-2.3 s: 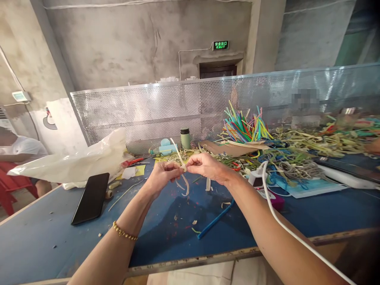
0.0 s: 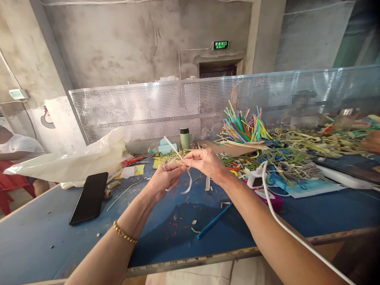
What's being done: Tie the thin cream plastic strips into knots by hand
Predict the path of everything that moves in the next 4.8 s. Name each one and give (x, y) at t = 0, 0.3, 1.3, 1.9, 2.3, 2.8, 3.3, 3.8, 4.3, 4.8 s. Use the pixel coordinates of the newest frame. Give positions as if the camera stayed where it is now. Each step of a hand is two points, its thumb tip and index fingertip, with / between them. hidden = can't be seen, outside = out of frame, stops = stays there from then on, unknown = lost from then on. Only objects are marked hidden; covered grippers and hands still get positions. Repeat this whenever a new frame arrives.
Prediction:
thin cream plastic strips: (183, 163) (182, 163) (182, 167) (183, 167) (184, 168) (178, 163) (178, 163) (178, 163) (184, 171) (186, 166)
left hand: (189, 167)/(188, 172) (185, 162)/(182, 172) (187, 169)/(187, 174) (185, 170)/(183, 174) (186, 170)/(182, 176) (180, 163)/(181, 167) (178, 163)/(179, 165) (180, 163)/(179, 165) (190, 175)/(185, 184) (190, 171)/(190, 177)
right hand: (182, 161)/(183, 163) (182, 162)/(181, 163) (180, 159)/(181, 163) (184, 155)/(184, 156) (185, 153)/(185, 157) (183, 159)/(186, 167) (182, 162)/(186, 166) (183, 163)/(187, 168) (178, 168)/(178, 168) (182, 159)/(186, 161)

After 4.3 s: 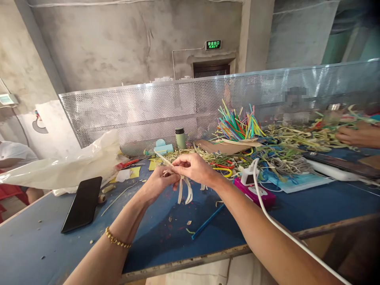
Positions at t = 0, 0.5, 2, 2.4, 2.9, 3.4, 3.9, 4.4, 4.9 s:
thin cream plastic strips: (178, 172) (179, 167) (172, 163) (172, 161) (172, 163) (171, 164) (175, 164) (173, 165) (171, 165)
left hand: (183, 175)/(179, 185) (183, 171)/(183, 178) (175, 165)/(173, 170) (175, 162)/(174, 168) (175, 162)/(173, 172) (172, 160)/(170, 168) (176, 166)/(176, 172) (176, 166)/(173, 173) (173, 165)/(171, 174)
right hand: (171, 169)/(172, 169) (175, 160)/(179, 162) (175, 159)/(177, 164) (175, 160)/(177, 160) (175, 163)/(176, 166) (171, 163)/(175, 170) (176, 162)/(176, 165) (176, 164)/(177, 166) (173, 164)/(176, 166)

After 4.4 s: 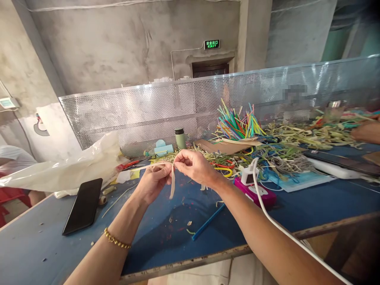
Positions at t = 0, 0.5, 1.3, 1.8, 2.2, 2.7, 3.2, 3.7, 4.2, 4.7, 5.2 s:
left hand: (175, 166)/(173, 174) (172, 166)/(170, 174) (174, 164)/(169, 172) (170, 160)/(170, 166) (172, 162)/(170, 165) (171, 161)/(172, 165) (171, 161)/(169, 164) stops

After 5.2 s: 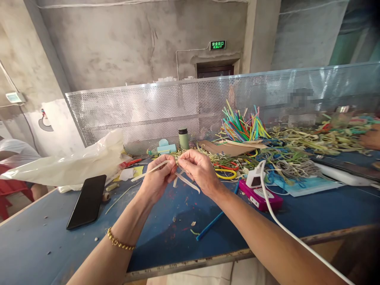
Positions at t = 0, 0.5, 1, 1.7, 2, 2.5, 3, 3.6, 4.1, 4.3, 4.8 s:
thin cream plastic strips: (176, 164) (176, 163) (175, 164) (178, 162) (177, 162) (176, 164) (171, 169) (185, 182) (178, 182) (174, 182) (176, 186)
left hand: (179, 160)/(174, 165) (177, 159)/(173, 164) (175, 157)/(174, 162) (180, 163)/(179, 163) (179, 163)/(177, 165) (177, 165)/(175, 168) (173, 174)/(172, 175) (191, 188)/(187, 190) (182, 188)/(180, 189) (176, 185)/(175, 186) (177, 192)/(177, 190)
right hand: (179, 159)/(181, 164) (177, 160)/(179, 164) (176, 159)/(179, 165) (178, 159)/(181, 164) (178, 161)/(181, 164) (179, 160)/(181, 165) (192, 163)/(191, 165) (182, 173)/(184, 179) (172, 171)/(176, 174) (170, 172)/(175, 175) (174, 177)/(180, 179)

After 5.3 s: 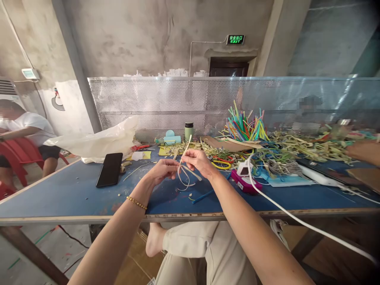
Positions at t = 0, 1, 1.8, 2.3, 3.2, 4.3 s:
thin cream plastic strips: (180, 165) (181, 166) (177, 161) (177, 161) (178, 163) (177, 159)
left hand: (182, 169)/(181, 170) (184, 170)/(182, 172) (178, 161)/(177, 163) (181, 159)/(178, 165) (181, 159)/(178, 165) (176, 156)/(176, 157)
right hand: (181, 158)/(184, 160) (180, 155)/(184, 155) (180, 157)/(181, 160) (181, 158)/(179, 160) (181, 159)/(181, 161) (181, 157)/(171, 156)

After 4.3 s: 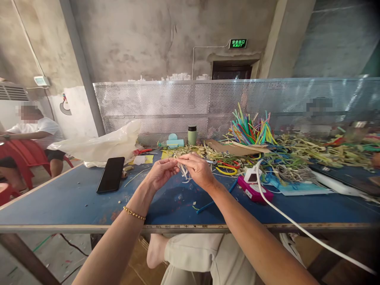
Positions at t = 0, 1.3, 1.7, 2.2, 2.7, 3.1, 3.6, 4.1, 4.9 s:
thin cream plastic strips: (179, 164) (176, 166) (175, 167) (175, 167) (172, 171) (175, 166) (180, 168) (182, 169) (177, 167)
left hand: (179, 162)/(179, 162) (177, 164)/(172, 162) (176, 163)/(170, 161) (175, 166)/(170, 164) (174, 167)/(169, 165) (174, 167)/(171, 165) (180, 171)/(178, 168) (184, 168)/(180, 169) (179, 167)/(177, 164)
right hand: (184, 162)/(174, 161) (177, 172)/(179, 176) (177, 171)/(176, 169) (178, 172)/(172, 171) (173, 174)/(170, 175) (177, 167)/(175, 168) (182, 167)/(182, 169) (182, 164)/(185, 167) (177, 171)/(177, 175)

